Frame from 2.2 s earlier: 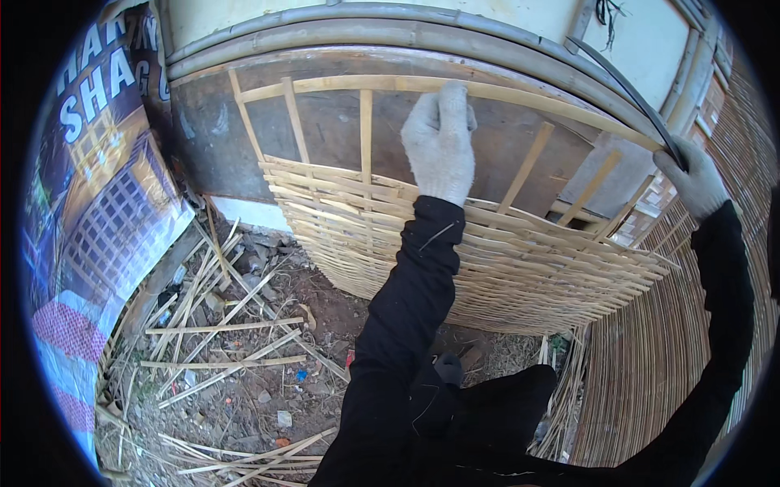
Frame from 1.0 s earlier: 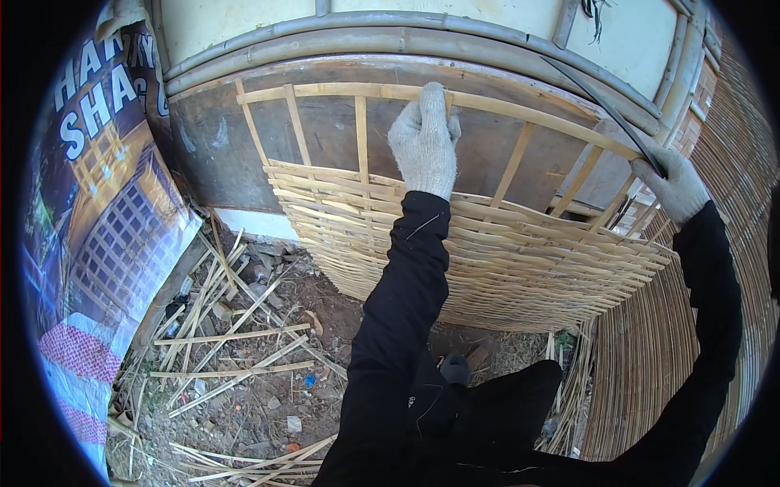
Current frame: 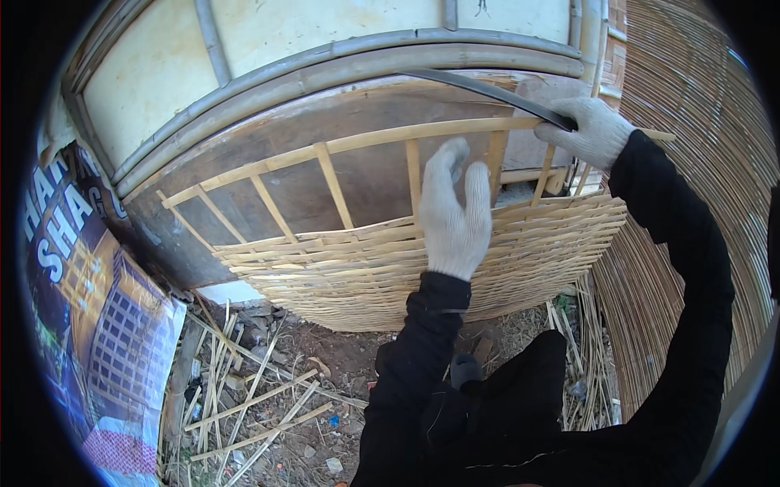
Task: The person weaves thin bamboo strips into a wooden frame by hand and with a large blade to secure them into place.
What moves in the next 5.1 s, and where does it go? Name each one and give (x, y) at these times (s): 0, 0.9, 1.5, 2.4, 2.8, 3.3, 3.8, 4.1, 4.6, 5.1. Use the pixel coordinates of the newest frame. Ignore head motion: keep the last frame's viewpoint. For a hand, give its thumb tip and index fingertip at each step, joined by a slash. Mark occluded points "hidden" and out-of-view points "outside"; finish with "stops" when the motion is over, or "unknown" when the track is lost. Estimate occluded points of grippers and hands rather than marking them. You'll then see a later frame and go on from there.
machete with long dark blade: (526, 105) (532, 100) (532, 108) (526, 113) (544, 117) (587, 318) (545, 388) hidden hidden hidden
long thin bamboo strip: (408, 133) (429, 122) (425, 117) (433, 133) (429, 131) (439, 127) (431, 126) (456, 124) (389, 127) (383, 116)
left hand: (471, 168)/(467, 161) (481, 119)/(507, 136) (464, 121)/(499, 134) (406, 138)/(407, 118) (395, 131)/(402, 119) (388, 129)/(395, 121) (394, 148)/(397, 131) (402, 124)/(412, 120) (332, 166)/(346, 161) (271, 158)/(274, 145)
right hand: (540, 133)/(554, 129) (542, 121)/(560, 119) (543, 132)/(552, 124) (538, 135)/(535, 104) (551, 141)/(563, 89) (579, 336)/(583, 336) (541, 400)/(552, 403) (567, 256)/(576, 237) (422, 134)/(415, 111) (408, 126)/(411, 111)

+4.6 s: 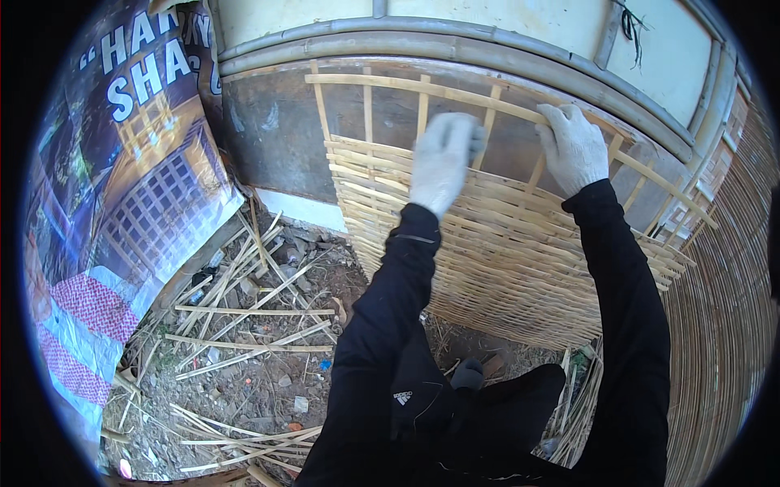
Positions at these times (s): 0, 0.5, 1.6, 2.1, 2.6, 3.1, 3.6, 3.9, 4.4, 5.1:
long thin bamboo strip: (518, 111) (518, 99) (531, 106) (530, 124) (519, 130) (519, 131) (519, 132) (522, 132) (516, 131) (523, 138)
left hand: (465, 119)/(473, 122) (411, 88)/(412, 81) (398, 94)/(409, 96) (401, 98)/(414, 100) (406, 97)/(417, 102) (340, 72)/(351, 76) (337, 67)/(348, 78) (329, 58)/(339, 80) (331, 70)/(342, 80) (335, 86)/(356, 100)
right hand: (543, 129)/(544, 108) (535, 117)/(542, 106) (530, 115)/(541, 106) (531, 128)/(534, 122) (528, 133)/(532, 133) (527, 135)/(534, 139) (527, 135)/(534, 138) (526, 136)/(534, 137) (528, 139)/(535, 138) (532, 146)/(540, 138)

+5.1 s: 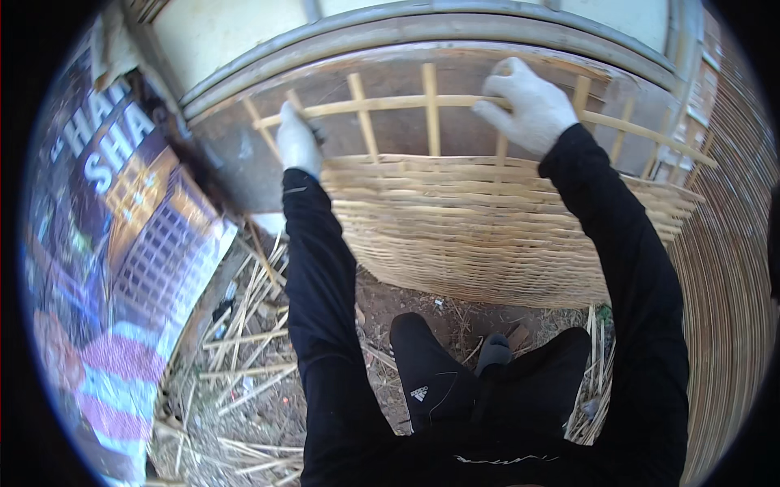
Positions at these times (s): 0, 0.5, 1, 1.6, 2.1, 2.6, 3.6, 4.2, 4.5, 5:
long thin bamboo strip: (473, 101) (494, 117) (499, 111) (519, 106) (527, 97) (517, 104) (539, 105) (535, 106) stops
left hand: (277, 108)/(303, 114) (274, 107)/(287, 122) (258, 115)/(268, 126) (395, 114)/(380, 115) (404, 107)/(381, 118) (398, 116)/(377, 129) (408, 105)/(383, 125) (403, 105)/(381, 126) (398, 109)/(375, 126) (395, 110)/(374, 126)
right hand: (477, 106)/(487, 95) (627, 172)/(646, 147) (666, 153)/(667, 119) (669, 135)/(668, 124) (671, 113)/(678, 110) (662, 118)/(667, 114) (711, 143)/(712, 132) (709, 141)/(711, 134) (709, 141)/(712, 136) (709, 153)/(713, 145)

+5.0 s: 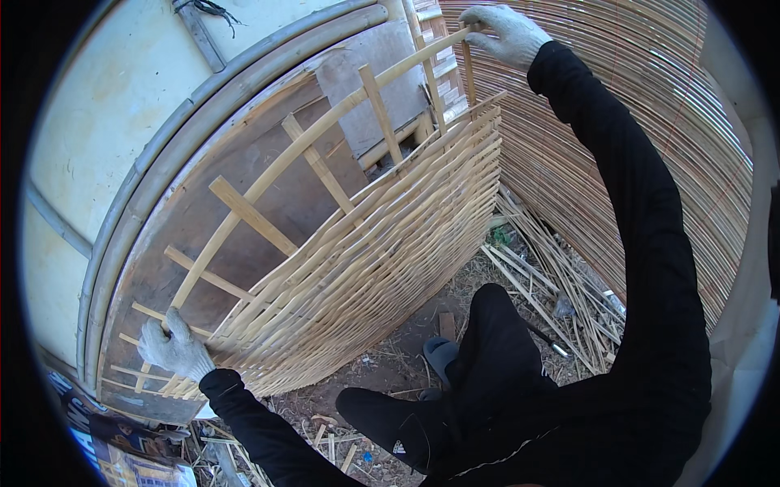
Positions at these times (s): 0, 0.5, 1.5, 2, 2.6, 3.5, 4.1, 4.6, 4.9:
right hand: (468, 36)/(469, 23) (468, 38)/(468, 23) (473, 41)/(465, 20) (474, 41)/(465, 20) (473, 45)/(464, 21) (465, 31)/(467, 21) (463, 25)/(468, 18) (460, 19)/(461, 13) (455, 17)/(452, 14)

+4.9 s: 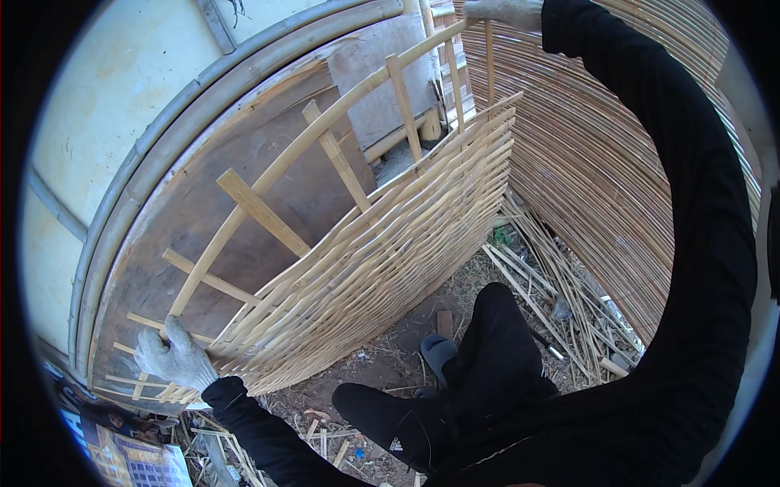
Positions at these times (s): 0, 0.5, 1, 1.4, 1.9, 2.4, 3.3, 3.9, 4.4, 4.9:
long thin bamboo strip: (232, 224) (234, 223) (250, 238) (250, 236) (246, 243) (249, 236) (247, 234) (248, 235) (248, 233) (276, 208)
left hand: (163, 315)/(168, 340) (163, 314)/(166, 341) (173, 306)/(176, 326) (180, 295)/(177, 308) (144, 391)/(135, 403) (135, 374)/(127, 375) (134, 373)/(126, 375) (136, 371)/(123, 371) (136, 373)/(124, 373) (176, 363)/(153, 362)
right hand: (481, 15)/(478, 11) (441, 20)/(424, 2) (411, 121)/(421, 79) (414, 121)/(421, 88) (410, 117)/(416, 84) (415, 120)/(422, 90) (402, 130)/(409, 100) (404, 128)/(410, 100) (402, 124)/(409, 98) (389, 129)/(400, 104)

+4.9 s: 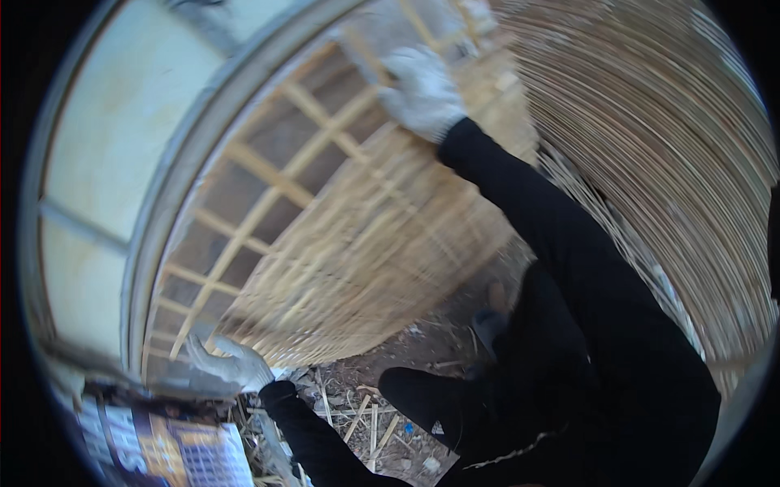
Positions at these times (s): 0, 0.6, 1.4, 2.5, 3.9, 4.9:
machete with long dark blade: hidden (583, 307) (583, 307) (541, 264) (344, 19) (239, 264)
long thin bamboo strip: (283, 183) (312, 112) hidden (290, 145) (252, 206) (217, 265)
woven bamboo panel: (360, 243) (360, 243) (360, 243) (360, 243) (374, 231) (341, 261)
left hand: (210, 338)/(189, 338) (233, 217)/(209, 217) (228, 203)/(204, 205) (254, 199)/(240, 193) (279, 186)/(264, 187) (256, 198)/(260, 185)
right hand: (383, 91)/(386, 65) (423, 143)/(425, 115) (574, 332)/(586, 329) (554, 278)/(558, 271) (358, 43)/(307, 17) (240, 254)/(202, 248)

